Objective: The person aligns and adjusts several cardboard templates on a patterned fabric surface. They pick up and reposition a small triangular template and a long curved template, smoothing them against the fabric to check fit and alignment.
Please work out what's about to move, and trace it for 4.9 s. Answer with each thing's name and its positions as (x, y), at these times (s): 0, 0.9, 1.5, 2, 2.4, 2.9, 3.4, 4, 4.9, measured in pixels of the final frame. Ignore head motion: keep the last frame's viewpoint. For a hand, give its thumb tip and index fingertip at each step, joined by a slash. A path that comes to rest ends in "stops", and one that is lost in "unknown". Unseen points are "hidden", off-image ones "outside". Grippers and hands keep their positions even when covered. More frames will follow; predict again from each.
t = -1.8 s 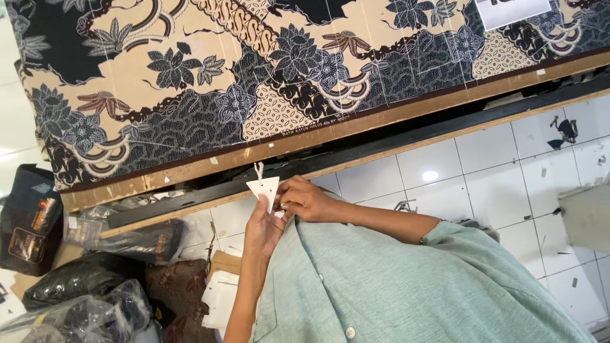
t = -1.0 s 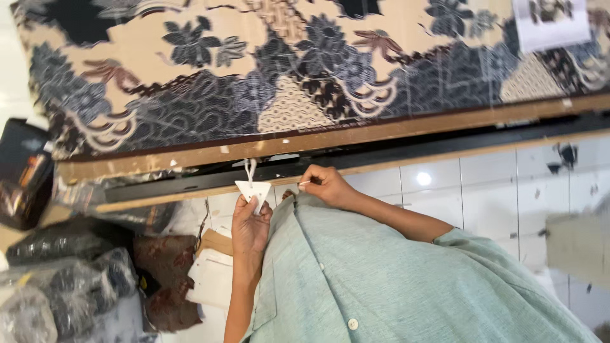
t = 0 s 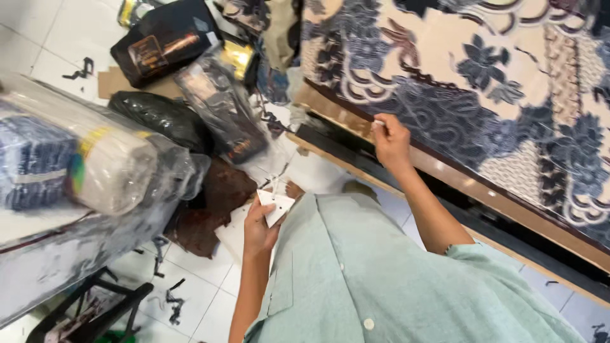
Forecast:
white triangular template with string: (274, 205) (191, 29) outside outside outside outside outside outside outside
small white chalk piece: (378, 123) (343, 18) outside outside hidden hidden hidden hidden outside
left hand: (269, 203)/(272, 187) (184, 31)/(188, 40) outside outside outside outside outside outside outside
right hand: (375, 122)/(376, 116) (351, 120)/(355, 119) outside outside outside outside outside outside outside

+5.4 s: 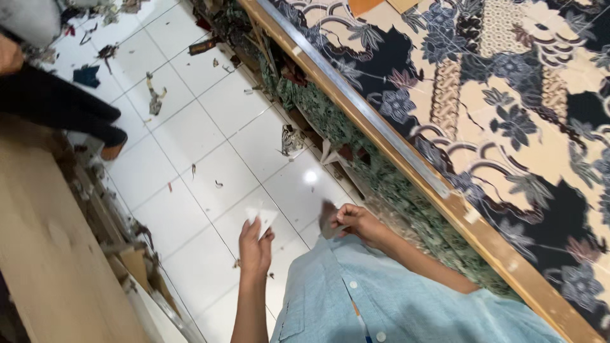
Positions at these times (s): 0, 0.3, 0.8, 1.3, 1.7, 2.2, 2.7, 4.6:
white triangular template with string: (261, 218) (267, 105) (239, 13) outside outside outside stops
small white chalk piece: hidden hidden hidden hidden outside (331, 5) hidden hidden
left hand: (256, 218)/(260, 216) (266, 109)/(271, 106) (239, 17)/(240, 21) outside outside outside outside outside
right hand: (339, 217)/(340, 219) (284, 124)/(281, 127) (255, 42)/(246, 41) (250, 1)/outside outside (330, 4)/(331, 7) outside outside

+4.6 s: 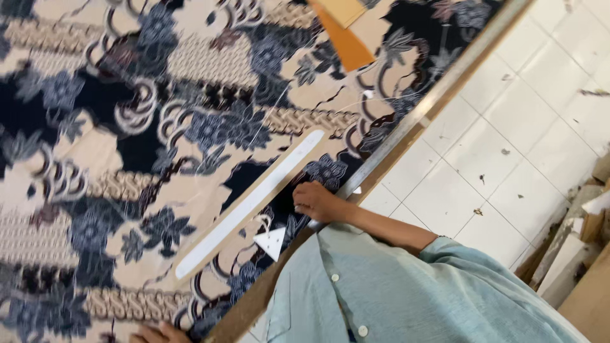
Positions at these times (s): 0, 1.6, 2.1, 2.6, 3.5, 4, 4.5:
bunch of tan and orange cardboard templates: (341, 19) (341, 19) (341, 19) (341, 19) outside outside (294, 10)
right hand: (297, 213)/(298, 208) (355, 164)/(359, 159) (355, 160)/(359, 154) (356, 160)/(358, 154) (348, 18)/(351, 21) (321, 36)/(322, 30) (299, 45)/(305, 42)

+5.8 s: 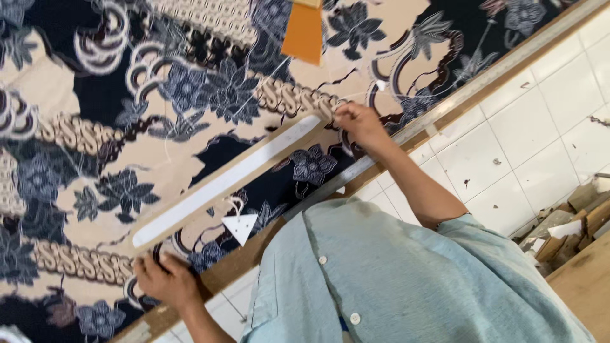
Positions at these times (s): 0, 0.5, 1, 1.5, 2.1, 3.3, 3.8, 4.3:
long curved white and tan template: (227, 179) (224, 178) (224, 177) (224, 176) (230, 176) (228, 160) (235, 165) (247, 182)
left hand: (163, 257)/(147, 253) (163, 238)/(145, 238) (164, 237)/(146, 237) (164, 237)/(147, 238) (166, 238)/(148, 236) (166, 238)/(147, 236) (166, 240)/(150, 236) (168, 245)/(152, 242)
right hand: (338, 120)/(336, 120) (330, 125)/(330, 124) (328, 127)/(328, 127) (328, 125)/(330, 127) (323, 118)/(326, 111) (311, 97)/(310, 93) (322, 108)/(322, 102) (335, 131)/(333, 125)

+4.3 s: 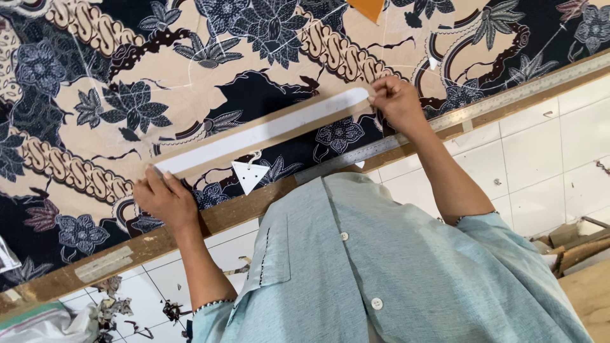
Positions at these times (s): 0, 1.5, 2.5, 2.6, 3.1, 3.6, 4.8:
long curved white and tan template: (261, 131) (260, 138) (257, 106) (250, 101) (243, 94) (235, 96) (233, 96)
left hand: (168, 174)/(151, 167) (266, 186)/(235, 162) (217, 166)/(199, 155) (214, 161)/(194, 149) (194, 160)/(177, 152) (166, 166)/(154, 161) (151, 154)/(128, 143)
right hand: (370, 98)/(370, 92) (370, 98)/(369, 92) (375, 69)/(380, 60) (370, 65)/(374, 57) (362, 53)/(365, 46) (356, 53)/(357, 48) (350, 55)/(354, 50)

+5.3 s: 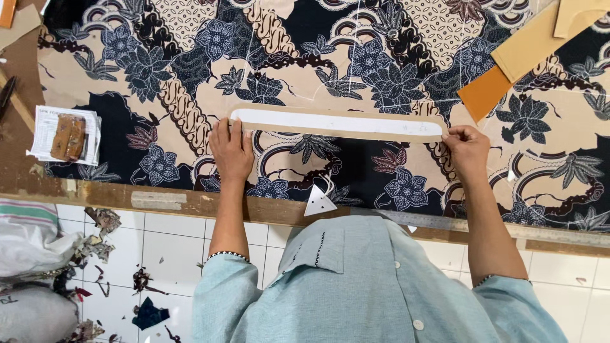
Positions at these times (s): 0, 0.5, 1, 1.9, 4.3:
long curved white and tan template: (336, 123) (342, 122) (339, 123) (339, 123) (358, 126)
right hand: (444, 135)/(448, 133) (453, 137)/(456, 133) (452, 139)/(455, 137) (452, 146)/(451, 137) (447, 151)/(453, 137)

